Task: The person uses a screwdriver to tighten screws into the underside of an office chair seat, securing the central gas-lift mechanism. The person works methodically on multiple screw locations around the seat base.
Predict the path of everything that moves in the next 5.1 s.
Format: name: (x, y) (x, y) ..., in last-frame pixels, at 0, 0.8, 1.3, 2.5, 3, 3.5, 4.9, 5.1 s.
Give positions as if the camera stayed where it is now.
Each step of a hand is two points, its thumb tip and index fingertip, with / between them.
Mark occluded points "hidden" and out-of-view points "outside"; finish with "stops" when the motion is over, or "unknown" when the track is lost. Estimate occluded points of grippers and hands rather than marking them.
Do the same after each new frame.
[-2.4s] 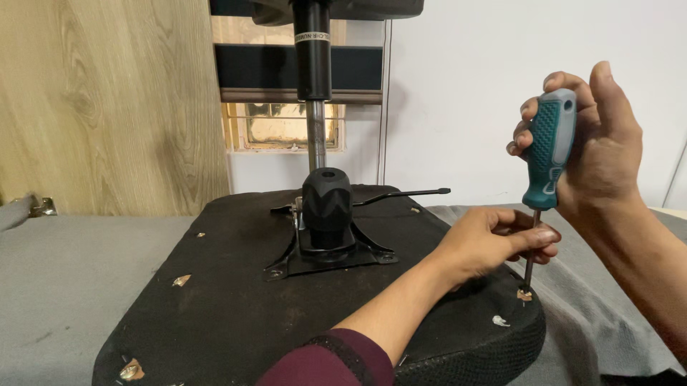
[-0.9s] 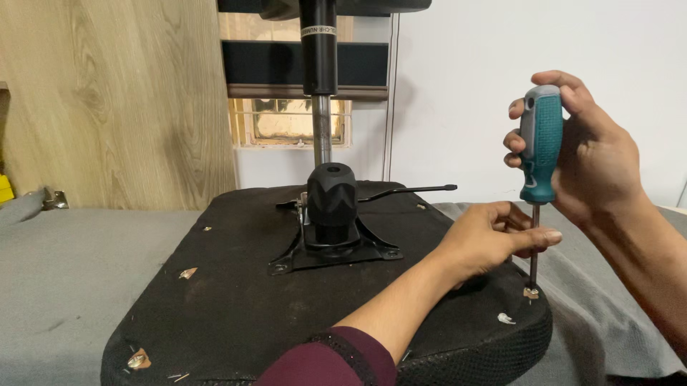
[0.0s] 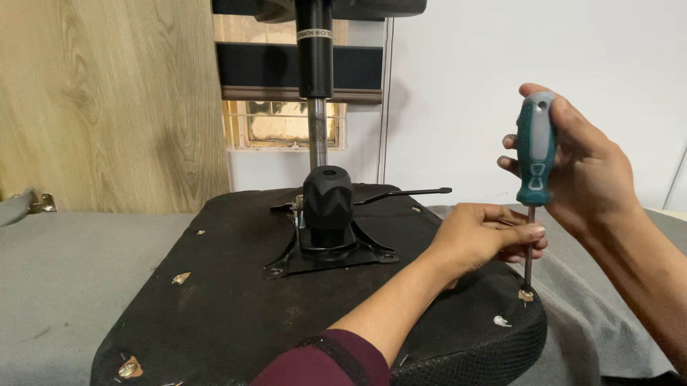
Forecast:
teal and gray screwdriver: (534, 190) (539, 189) (546, 189) (530, 190) (532, 189) (520, 189) (546, 187) (550, 187)
left hand: (539, 228)/(534, 234) (548, 239)/(535, 240) (534, 232)/(542, 229) (540, 236)/(540, 238) (533, 238)/(539, 235) (527, 241)/(523, 241) (543, 301)/(533, 279) (548, 299)/(554, 287)
right hand: (562, 108)/(529, 95) (563, 127)/(535, 123) (597, 126)/(532, 135) (549, 174)/(520, 181) (552, 166)/(523, 179) (543, 167)/(510, 177) (571, 171)/(533, 163) (546, 177)/(533, 163)

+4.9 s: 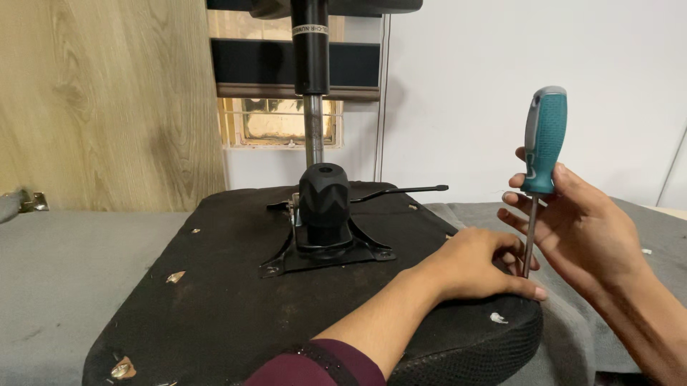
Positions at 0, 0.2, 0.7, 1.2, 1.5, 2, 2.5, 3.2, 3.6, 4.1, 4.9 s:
teal and gray screwdriver: (539, 183) (543, 183) (543, 185) (555, 182) (543, 183) (546, 180) (526, 181) (525, 183) (534, 183) (543, 182) (526, 181)
left hand: (536, 297)/(526, 275) (541, 295)/(547, 283) (542, 301)/(541, 283) (542, 296)/(538, 279) (538, 296)/(551, 280) (530, 293)/(528, 278) (514, 285)/(531, 271) (530, 292)/(520, 278) (537, 295)/(534, 273) (535, 296)/(540, 276) (527, 295)/(517, 276)
right hand: (564, 167)/(527, 160) (539, 174)/(527, 160) (549, 173)/(527, 169) (557, 169)/(530, 163) (557, 169)/(534, 162) (559, 157)/(518, 161) (547, 161)/(523, 162) (550, 165)/(517, 169) (556, 161)/(511, 165) (571, 164)/(530, 159) (558, 155)/(524, 161)

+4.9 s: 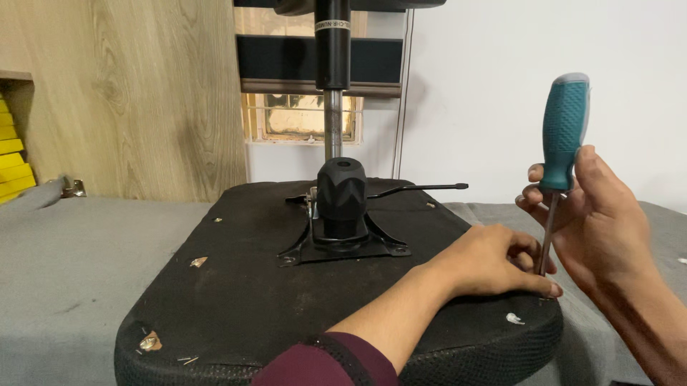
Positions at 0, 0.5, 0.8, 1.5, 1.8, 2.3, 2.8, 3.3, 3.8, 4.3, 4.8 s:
teal and gray screwdriver: (556, 178) (554, 177) (548, 177) (559, 178) (561, 179) (568, 179) (569, 175) (556, 173) (538, 177) (579, 171) (588, 174)
left hand: (551, 296)/(542, 276) (545, 295)/(538, 278) (549, 295)/(543, 282) (561, 291)/(568, 278) (562, 297)/(567, 279) (563, 297)/(573, 283) (561, 297)/(567, 280) (552, 296)/(550, 281) (535, 287)/(543, 275) (554, 297)/(540, 283) (561, 295)/(550, 279)
right hand: (593, 152)/(554, 158) (577, 154)/(554, 155) (575, 156)/(538, 151) (564, 158)/(546, 161) (591, 161)/(558, 166) (597, 162)/(557, 152) (601, 156)/(565, 159) (588, 152)/(549, 154) (538, 170)/(534, 153) (597, 154)/(565, 155) (598, 149)/(568, 146)

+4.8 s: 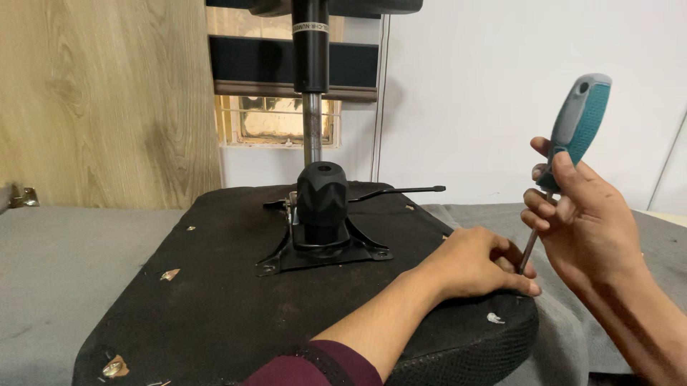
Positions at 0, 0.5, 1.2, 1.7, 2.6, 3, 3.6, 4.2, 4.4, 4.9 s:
teal and gray screwdriver: (554, 176) (534, 179) (541, 175) (545, 175) (526, 176) (529, 175) (527, 171) (520, 172) (527, 174) (546, 171)
left hand: (532, 294)/(521, 278) (534, 296)/(527, 282) (538, 295)/(526, 275) (529, 295)/(540, 280) (530, 301)/(522, 278) (532, 298)/(526, 279) (523, 287)/(524, 277) (527, 289)/(518, 263) (531, 291)/(527, 280) (529, 294)/(513, 279)
right hand: (562, 152)/(535, 148) (564, 154)/(534, 165) (533, 165)/(537, 157) (553, 155)/(533, 157) (522, 165)/(516, 154) (545, 152)/(522, 158) (556, 156)/(529, 156) (535, 159)/(518, 152) (537, 154)/(522, 153) (560, 151)/(533, 146)

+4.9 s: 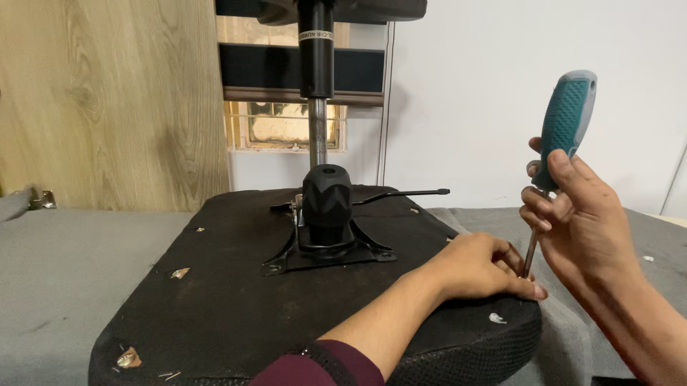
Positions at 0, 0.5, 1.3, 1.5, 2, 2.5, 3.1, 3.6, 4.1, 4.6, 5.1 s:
teal and gray screwdriver: (549, 175) (552, 177) (540, 176) (545, 177) (553, 176) (546, 176) (531, 177) (522, 176) (533, 178) (553, 178) (560, 175)
left hand: (533, 297)/(518, 282) (532, 294)/(532, 280) (544, 295)/(548, 284) (533, 294)/(531, 281) (542, 298)/(530, 283) (539, 300)/(519, 281) (526, 294)/(510, 279) (529, 294)/(526, 283) (538, 299)/(544, 287) (533, 299)/(524, 281) (537, 299)/(523, 286)
right hand: (561, 156)/(536, 151) (556, 155)/(534, 147) (565, 151)/(527, 152) (570, 159)/(540, 162) (579, 154)/(548, 154) (574, 155)/(546, 152) (553, 156)/(531, 164) (529, 159)/(514, 159) (541, 157)/(528, 154) (562, 158)/(538, 151) (580, 155)/(546, 151)

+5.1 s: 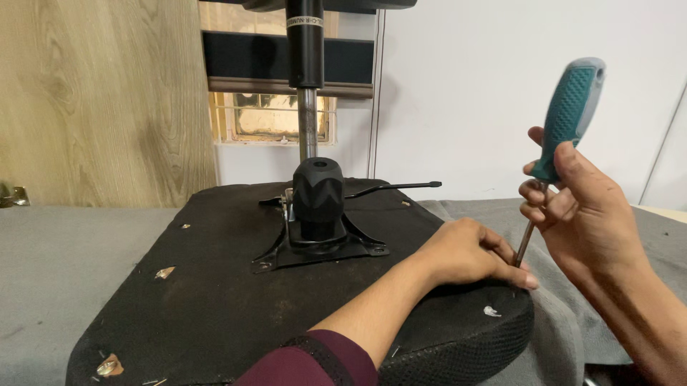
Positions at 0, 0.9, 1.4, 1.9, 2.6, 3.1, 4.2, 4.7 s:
teal and gray screwdriver: (549, 165) (529, 168) (522, 169) (531, 168) (540, 167) (548, 168) (531, 165) (534, 168)
left hand: (525, 288)/(511, 275) (514, 287)/(519, 272) (518, 293)/(503, 280) (521, 292)/(514, 278) (527, 291)/(511, 272) (524, 291)/(535, 281) (515, 285)/(514, 272) (530, 293)/(540, 273)
right hand: (569, 144)/(535, 141) (551, 150)/(517, 146) (548, 149)/(521, 151) (556, 154)/(527, 150) (570, 151)/(531, 148) (576, 151)/(550, 156) (591, 138)/(532, 150) (548, 145)/(522, 142)

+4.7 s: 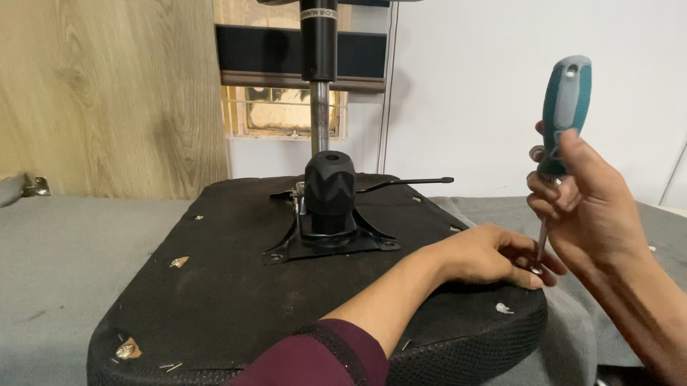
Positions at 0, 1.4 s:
teal and gray screwdriver: (554, 162) (536, 165)
left hand: (546, 289)/(557, 270) (543, 291)/(536, 272)
right hand: (570, 138)/(542, 136) (553, 144)/(529, 144)

